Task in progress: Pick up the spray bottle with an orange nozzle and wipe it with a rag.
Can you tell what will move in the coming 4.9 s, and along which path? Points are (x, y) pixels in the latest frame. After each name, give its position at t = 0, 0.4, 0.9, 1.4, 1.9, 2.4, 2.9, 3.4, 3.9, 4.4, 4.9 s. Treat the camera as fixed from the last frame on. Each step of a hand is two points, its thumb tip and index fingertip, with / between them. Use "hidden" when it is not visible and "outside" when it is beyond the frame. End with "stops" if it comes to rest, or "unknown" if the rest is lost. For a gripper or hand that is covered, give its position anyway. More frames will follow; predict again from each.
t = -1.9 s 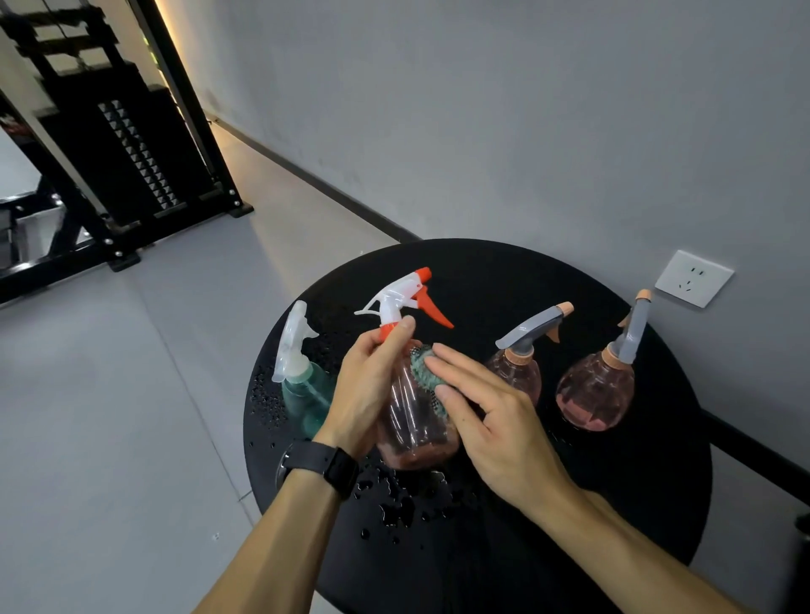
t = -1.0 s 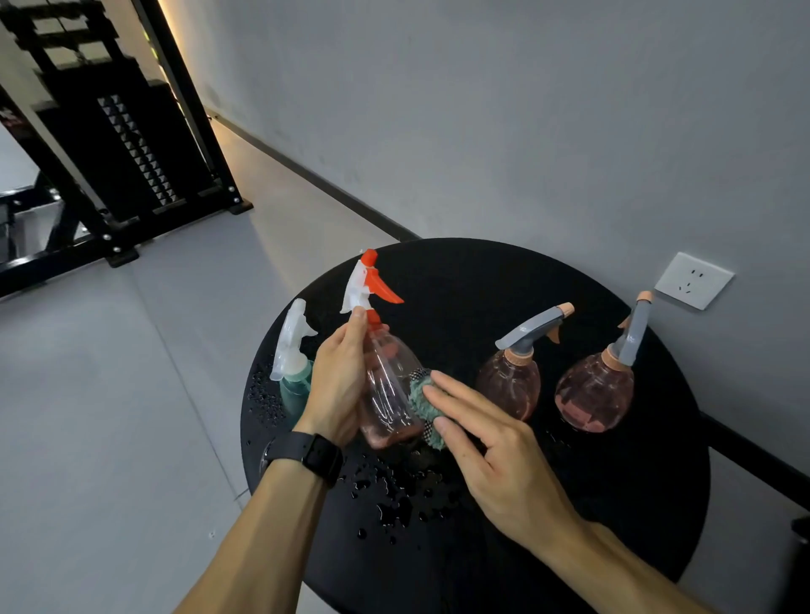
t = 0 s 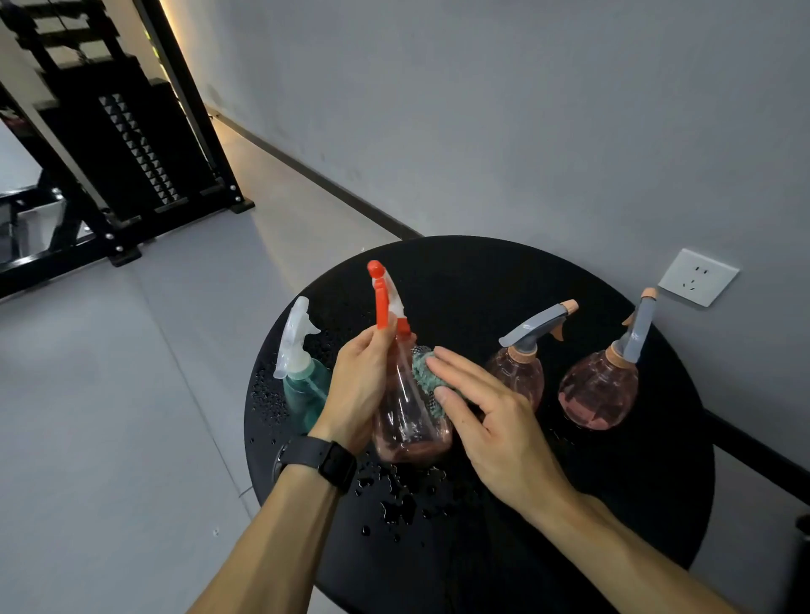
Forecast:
pink spray bottle with orange and white nozzle: (405, 382) (399, 371) (418, 389) (401, 383) (420, 394) (413, 383) (402, 366) (419, 381) (404, 371) (433, 388) (426, 392)
green rag: (427, 375) (443, 393) (433, 356) (430, 378) (440, 370) (434, 362) (457, 398) (430, 349) (433, 392) (445, 362) (432, 354)
left hand: (397, 307)/(419, 339) (405, 309)/(410, 332) (431, 323)/(446, 336) (405, 309)/(412, 327) (437, 326)/(442, 341) (407, 303)/(424, 350) (379, 293)/(410, 325) (427, 312)/(428, 325) (398, 302)/(418, 329) (449, 320)/(450, 346) (426, 319)/(455, 352)
right hand: (439, 391)/(427, 352) (453, 408)/(445, 364) (445, 368)/(432, 332) (442, 398)/(430, 359) (453, 388)/(442, 351) (446, 377)/(436, 342) (458, 403)/(452, 366) (446, 364)/(434, 329) (450, 414)/(434, 373) (462, 384)/(451, 347) (449, 370)/(435, 335)

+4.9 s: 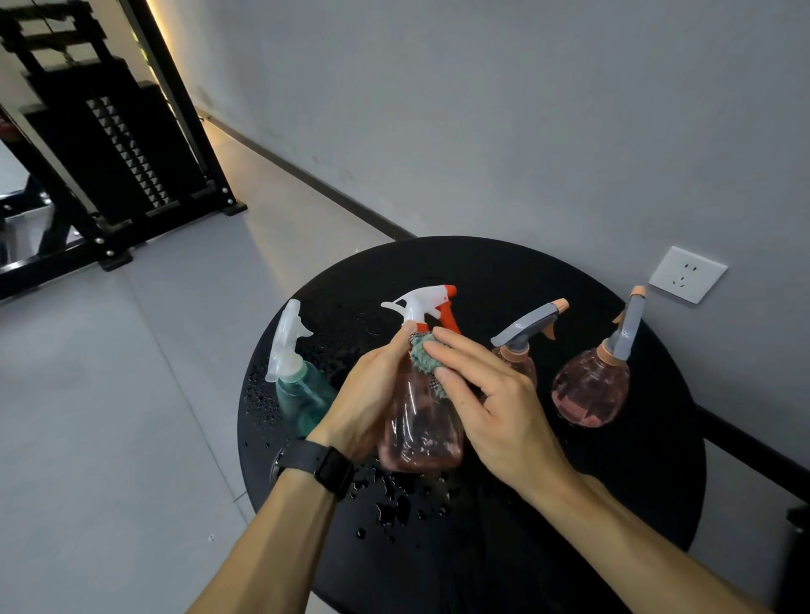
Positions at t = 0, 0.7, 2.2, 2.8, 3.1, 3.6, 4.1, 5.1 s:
pink spray bottle with orange and white nozzle: (419, 392) (407, 378) (418, 375) (399, 374) (389, 366) (404, 358) (395, 391) (406, 369)
green rag: (424, 354) (436, 374) (452, 331) (424, 331) (424, 348) (447, 344) (403, 342) (482, 331)
left hand: (418, 319)/(448, 353) (410, 322)/(426, 338) (397, 347)/(430, 343) (395, 354)/(430, 343) (392, 355)/(432, 348) (390, 345)/(429, 341) (386, 347)/(414, 345) (372, 325)/(403, 338)
right hand: (441, 370)/(427, 336) (452, 398)/(440, 359) (465, 346)/(457, 312) (431, 365)/(420, 325) (432, 392)/(416, 357) (457, 381)/(446, 345) (419, 380)/(397, 344) (500, 358)/(491, 326)

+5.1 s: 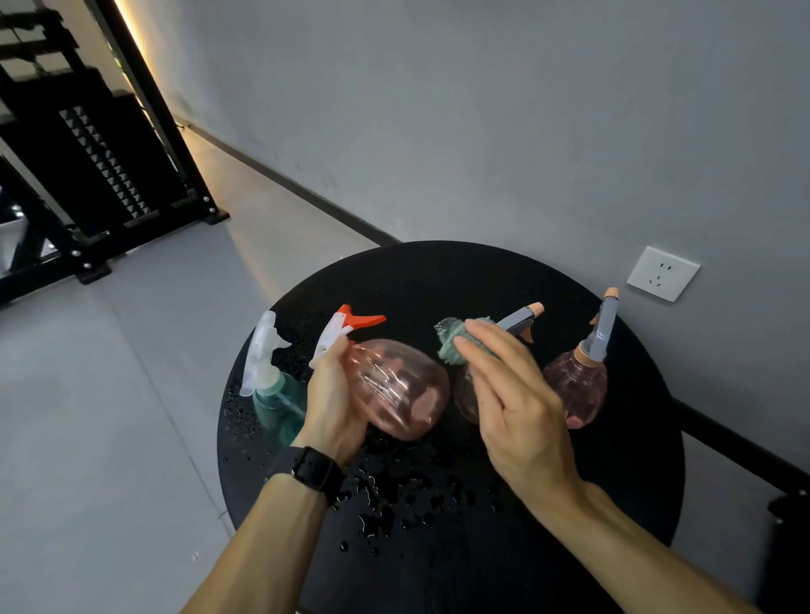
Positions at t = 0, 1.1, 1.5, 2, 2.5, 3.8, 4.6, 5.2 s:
pink spray bottle with orange and white nozzle: (385, 377) (419, 429) (396, 416) (412, 432) (388, 419) (394, 372) (392, 376) (384, 426)
green rag: (457, 338) (426, 328) (451, 324) (410, 325) (437, 328) (455, 309) (431, 334) (446, 319)
left hand: (349, 334)/(382, 346) (426, 360)/(434, 355) (399, 353)/(410, 355) (421, 369)/(424, 377) (399, 359)/(397, 367) (409, 376)/(422, 369) (395, 382)/(386, 399) (401, 366)/(373, 369)
right hand: (475, 364)/(465, 333) (444, 363)/(427, 335) (470, 350)/(461, 318) (427, 356)/(414, 329) (453, 352)/(446, 322) (475, 333)/(468, 300) (453, 353)/(437, 323) (470, 335)/(457, 305)

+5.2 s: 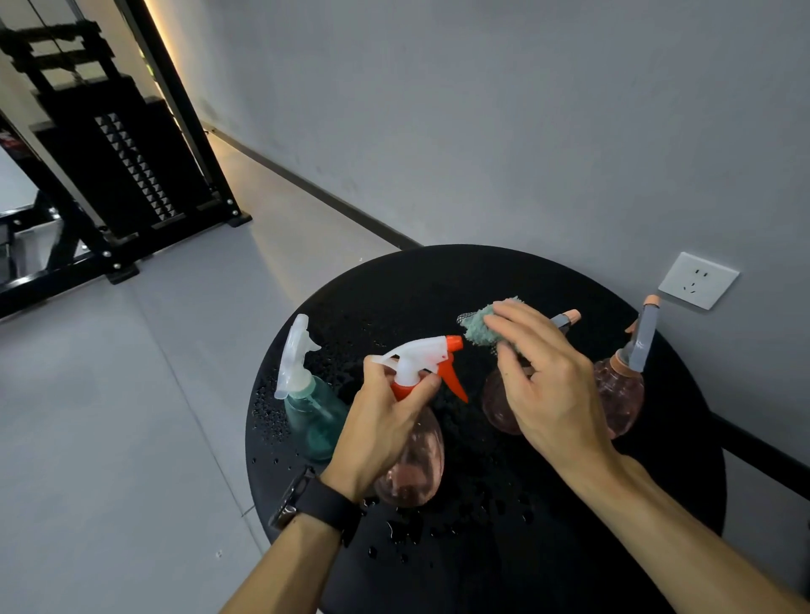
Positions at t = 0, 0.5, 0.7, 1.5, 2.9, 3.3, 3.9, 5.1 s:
pink spray bottle with orange and white nozzle: (418, 433) (432, 407) (445, 424) (437, 426) (435, 422) (423, 418) (446, 427) (420, 399)
green rag: (482, 325) (489, 327) (443, 336) (463, 338) (460, 360) (435, 391) (445, 341) (476, 369)
left hand: (435, 373)/(406, 375) (425, 360)/(428, 352) (437, 370)/(448, 362) (425, 349)/(452, 354) (426, 347)/(450, 351) (409, 342)/(429, 351) (451, 356)/(461, 338) (416, 332)/(386, 304)
right hand: (506, 343)/(493, 311) (504, 341)/(493, 306) (466, 353)/(453, 316) (482, 356)/(474, 322) (483, 385)/(471, 348) (456, 415)/(435, 386) (464, 364)/(457, 323) (498, 393)/(485, 358)

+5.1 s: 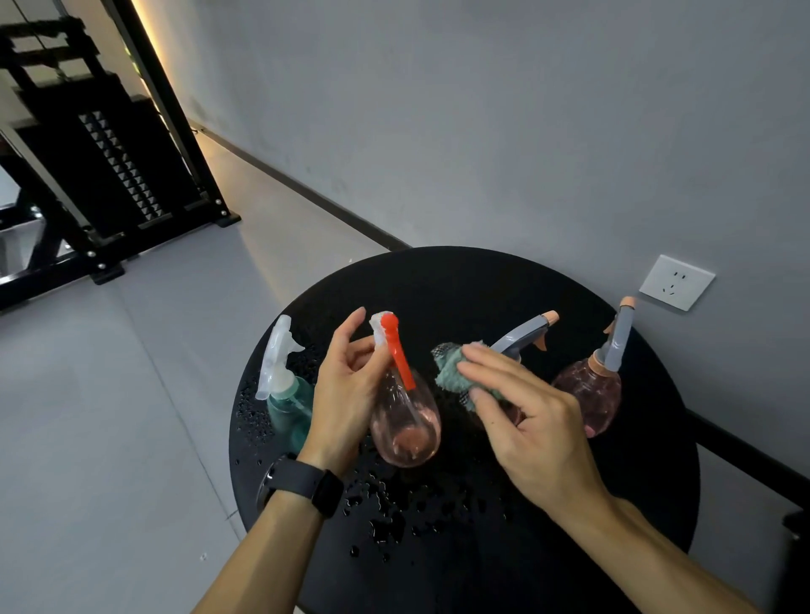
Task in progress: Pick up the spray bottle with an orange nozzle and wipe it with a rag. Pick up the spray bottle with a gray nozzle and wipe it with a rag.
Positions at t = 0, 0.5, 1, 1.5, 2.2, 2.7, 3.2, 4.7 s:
pink spray bottle with orange and white nozzle: (401, 399) (386, 396) (381, 396) stops
green rag: (454, 368) (457, 366) (453, 366) (506, 336) (630, 318) (621, 322) (504, 365) (484, 369)
pink spray bottle with gray nozzle: (510, 352) (510, 352) (510, 352) (510, 352) (510, 352) (528, 378) (486, 403) (480, 405)
left hand: (396, 332)/(368, 305) (385, 357)/(373, 320) (377, 360)/(360, 322) (380, 372)/(375, 328) (519, 384)/(470, 341) (530, 349)/(524, 346) (452, 328)/(512, 351) (470, 324)/(509, 350)
right hand: (476, 393)/(463, 358) (479, 389)/(466, 356) (476, 386)/(463, 353) (525, 364)/(520, 327) (654, 342)/(647, 306) (643, 345)/(637, 310) (522, 384)/(507, 346) (489, 391)/(479, 354)

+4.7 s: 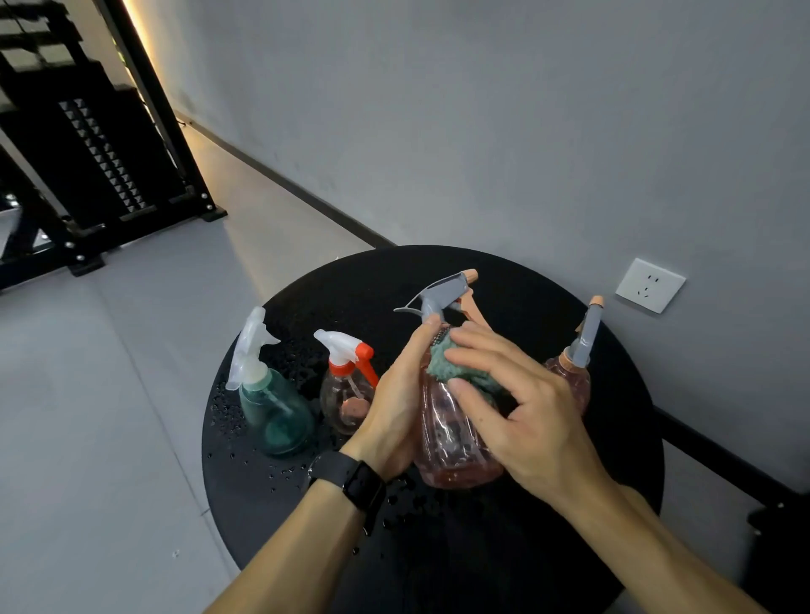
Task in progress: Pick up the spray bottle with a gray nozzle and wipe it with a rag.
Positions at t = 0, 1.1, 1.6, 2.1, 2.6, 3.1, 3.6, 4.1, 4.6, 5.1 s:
green rag: (451, 361) (467, 363) (485, 372) (478, 354) (489, 381) (496, 341) (492, 345) (498, 360) (500, 324) (479, 367)
pink spray bottle with gray nozzle: (447, 398) (453, 387) (459, 379) (474, 395) (461, 373) (483, 386) (468, 363) (469, 352) (484, 365) (458, 345)
left hand: (440, 318)/(479, 344) (443, 326)/(474, 355) (471, 323)/(458, 345) (472, 338)/(499, 363) (448, 328)/(478, 351) (469, 341)/(493, 352) (475, 350)/(466, 338) (472, 333)/(468, 341) (472, 343)/(491, 352) (463, 327)/(466, 332)
right hand: (455, 383)/(446, 347) (476, 384)/(466, 344) (491, 396)/(483, 354) (485, 366)/(474, 333) (496, 409)/(491, 364) (501, 357)/(494, 325) (502, 363)/(492, 326) (507, 380)/(502, 338) (508, 340)/(500, 305) (486, 391)/(480, 349)

